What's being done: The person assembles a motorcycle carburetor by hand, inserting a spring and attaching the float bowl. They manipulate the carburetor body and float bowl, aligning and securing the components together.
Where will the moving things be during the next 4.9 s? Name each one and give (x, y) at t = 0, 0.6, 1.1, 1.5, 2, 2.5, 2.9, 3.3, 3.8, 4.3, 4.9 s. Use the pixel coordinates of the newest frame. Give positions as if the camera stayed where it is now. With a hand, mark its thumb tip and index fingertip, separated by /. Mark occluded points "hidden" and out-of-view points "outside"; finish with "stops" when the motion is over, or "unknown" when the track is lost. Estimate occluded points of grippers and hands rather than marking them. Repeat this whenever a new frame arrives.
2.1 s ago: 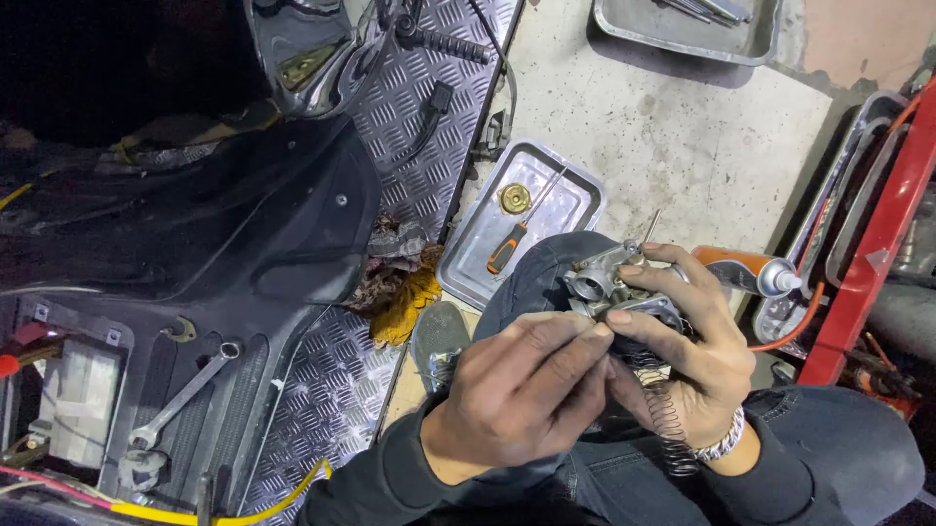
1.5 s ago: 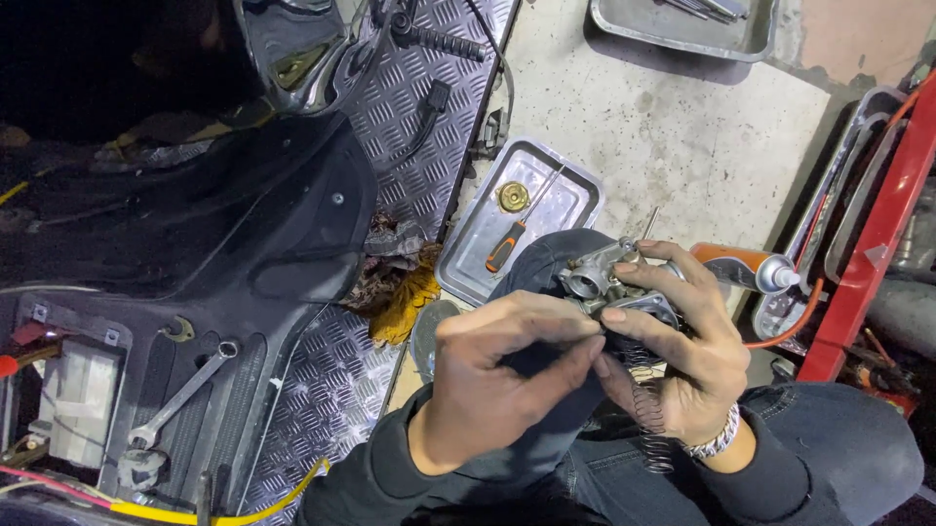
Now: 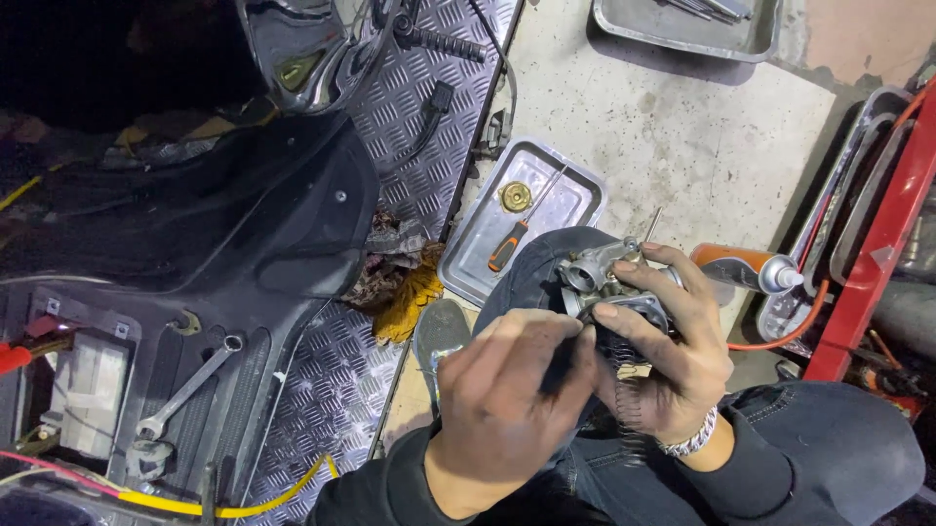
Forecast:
long metal coil spring: (627, 403) (617, 400) (628, 401) (631, 403) (639, 405) (635, 404) (635, 403) (635, 401) (644, 402) stops
left hand: (586, 345)/(574, 323) (580, 340)/(577, 332) (573, 332)/(573, 322) (577, 332)/(571, 325) (576, 342)/(574, 320) (569, 333)/(575, 324) (578, 335)/(575, 326) (574, 337)/(574, 321) (579, 340)/(582, 324) (585, 343)/(587, 325) (590, 346)/(585, 330)

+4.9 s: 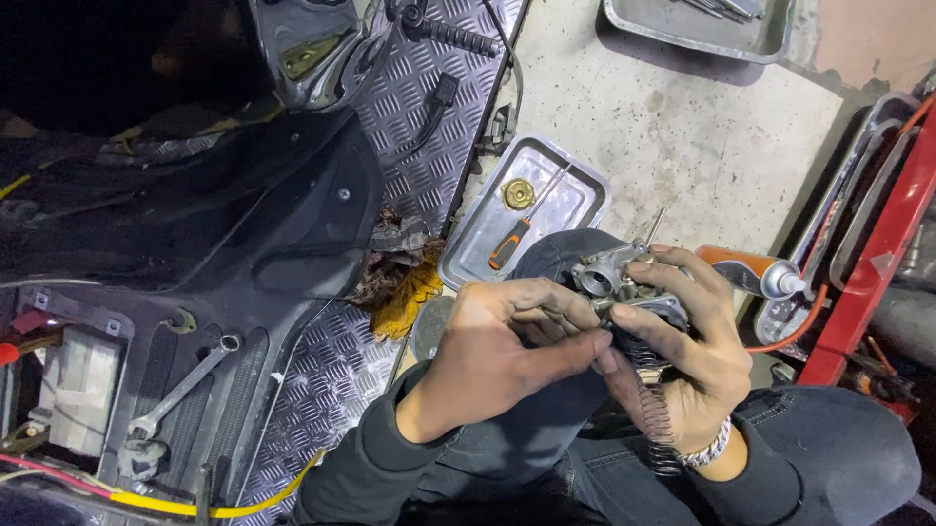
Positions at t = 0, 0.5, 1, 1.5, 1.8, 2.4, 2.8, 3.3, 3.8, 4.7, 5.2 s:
silver metal carburetor body: (627, 294) (626, 294) (635, 298) (643, 302) (643, 302) (642, 304) (640, 306) (631, 307) (649, 312) (649, 314) (635, 312)
long metal coil spring: (655, 411) (644, 411) (620, 410) (606, 406) (601, 402) (595, 398) (589, 396) (573, 393) (576, 393) (579, 400) (549, 377)
left hand: (599, 349)/(595, 333) (591, 351)/(589, 328) (612, 334)/(606, 301) (640, 325)/(630, 300) (654, 322)/(606, 303) (648, 317)/(601, 285) (641, 321)/(600, 280) (633, 324)/(605, 264) (661, 329)/(674, 287) (656, 328)/(664, 298) (652, 331)/(658, 298)
right hand: (590, 351)/(611, 315) (592, 353)/(603, 316) (584, 357)/(589, 323) (578, 353)/(593, 333) (574, 356)/(592, 333) (574, 350)/(591, 330) (571, 353)/(587, 327) (563, 352)/(580, 326) (568, 352)/(582, 321) (571, 354)/(582, 326) (564, 350)/(594, 334)

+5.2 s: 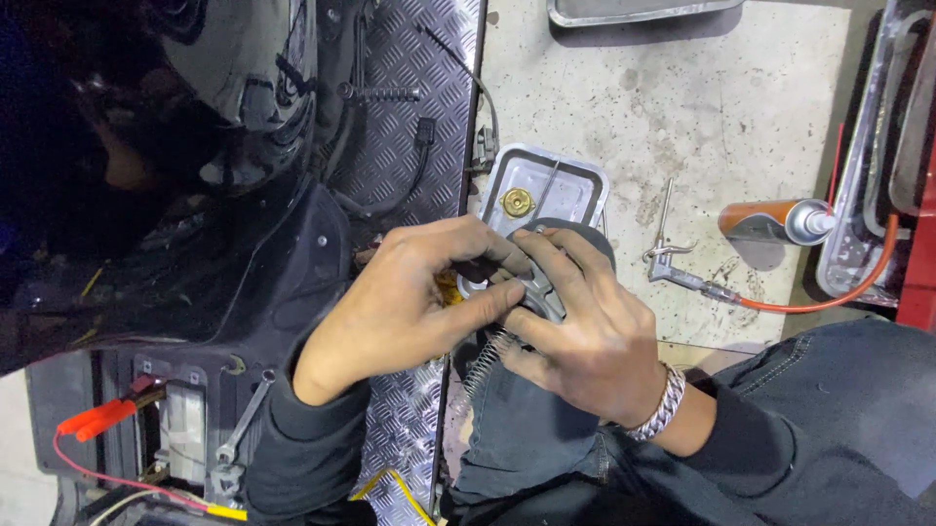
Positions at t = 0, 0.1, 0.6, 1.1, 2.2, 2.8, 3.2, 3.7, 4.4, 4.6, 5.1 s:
silver metal carburetor body: (532, 285) (526, 290) (518, 288) (520, 295) (519, 294) (494, 284) (494, 287) (497, 286) (501, 277) (500, 278) (492, 278)
long metal coil spring: (484, 361) (477, 359) (468, 352) (468, 357) (544, 395) (573, 380) (556, 387) (562, 402) (553, 384) (562, 384) (553, 381)
left hand: (515, 298)/(517, 267) (509, 301)/(514, 272) (505, 324)/(495, 283) (513, 330)/(512, 301) (461, 314)/(461, 291) (456, 334)/(452, 310) (466, 350)/(445, 318) (480, 342)/(459, 317) (470, 343)/(459, 304) (468, 335)/(455, 299) (446, 324)/(454, 312)
right hand: (499, 334)/(519, 314) (496, 333)/(521, 316) (495, 338)/(527, 330) (498, 315)/(504, 305) (514, 354)/(498, 309) (511, 346)/(506, 297) (505, 351)/(499, 304) (507, 326)/(493, 302) (512, 341)/(506, 294) (520, 336)/(514, 296) (511, 341)/(513, 290)

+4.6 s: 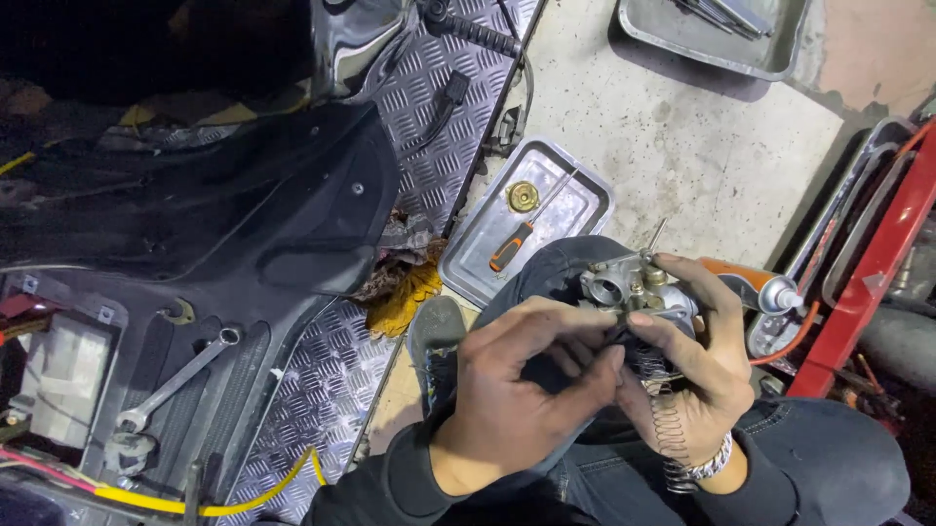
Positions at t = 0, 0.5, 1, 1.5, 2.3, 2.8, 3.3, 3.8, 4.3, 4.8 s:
long metal coil spring: (668, 425) (665, 422) (652, 423) (657, 419) (692, 400) (687, 401) (669, 399) (673, 397) (667, 400) (663, 411)
left hand: (612, 362)/(611, 320) (600, 347)/(597, 333) (603, 352)/(593, 327) (612, 370)/(606, 331) (600, 337)/(608, 314) (601, 338)/(612, 317) (595, 338)/(602, 316) (598, 340)/(597, 327) (600, 333)/(598, 325) (602, 353)/(605, 335)
right hand: (610, 361)/(625, 322) (605, 366)/(627, 315) (605, 345)/(620, 318) (599, 361)/(625, 313) (618, 346)/(650, 297) (617, 350)/(647, 303) (604, 342)/(631, 299) (603, 349)/(627, 310) (605, 348)/(631, 309) (608, 360)/(639, 324)

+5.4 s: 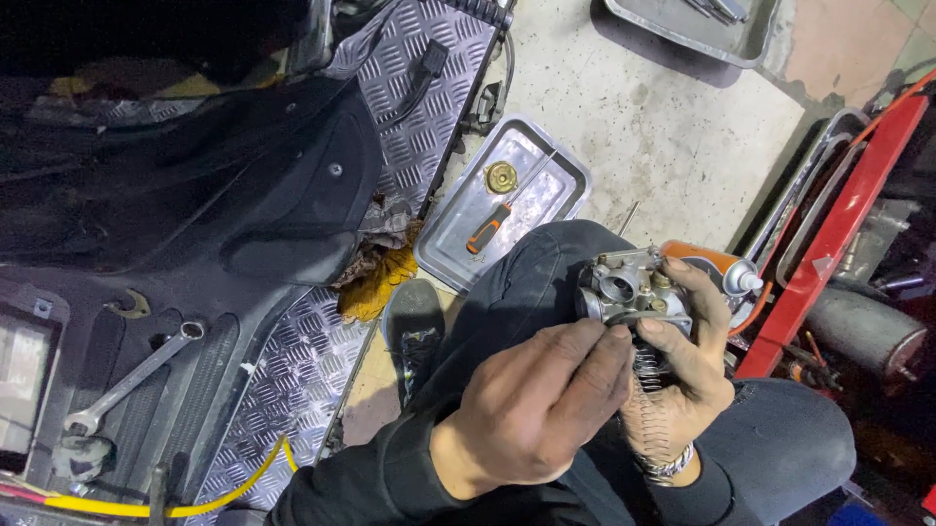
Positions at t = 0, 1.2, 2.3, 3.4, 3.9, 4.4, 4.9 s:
silver metal carburetor body: (633, 300) (636, 299) (639, 292) (646, 303) (639, 330) (672, 335) (629, 317)
long metal coil spring: (652, 413) (655, 408) (653, 404) (656, 406) (632, 347) (664, 332) (626, 311)
left hand: (623, 365)/(622, 331) (620, 346)/(622, 322) (654, 368)/(629, 314) (635, 335)/(638, 309) (626, 332)/(631, 310) (642, 314)/(652, 299) (611, 328)/(622, 300)
right hand: (603, 348)/(630, 327) (598, 348)/(627, 314) (606, 332)/(629, 302) (595, 346)/(698, 288) (574, 367)/(639, 283) (620, 377)/(666, 290) (591, 345)/(633, 290)

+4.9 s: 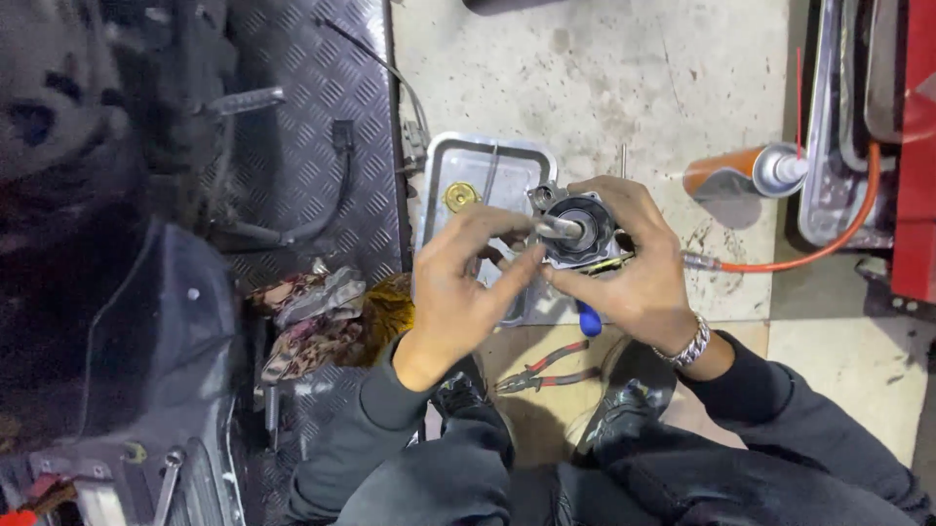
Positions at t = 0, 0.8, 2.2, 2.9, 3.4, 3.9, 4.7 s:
silver metal carburetor body: (581, 229) (552, 238) (557, 240) (564, 236) (551, 240) (553, 240) (560, 240)
long metal coil spring: (560, 228) (528, 263) (550, 260) (535, 257) (536, 276) (539, 280) (549, 283)
left hand: (535, 258)/(530, 224) (544, 269)/(544, 244) (578, 273)/(550, 233) (559, 271)/(565, 216) (531, 274)/(534, 251) (549, 282)/(531, 249) (564, 286)/(549, 248)
right hand: (550, 279)/(571, 198) (519, 271)/(549, 199) (514, 284)/(547, 212) (533, 267)/(560, 198) (523, 274)/(547, 203) (511, 282)/(545, 207) (521, 276)/(547, 207)

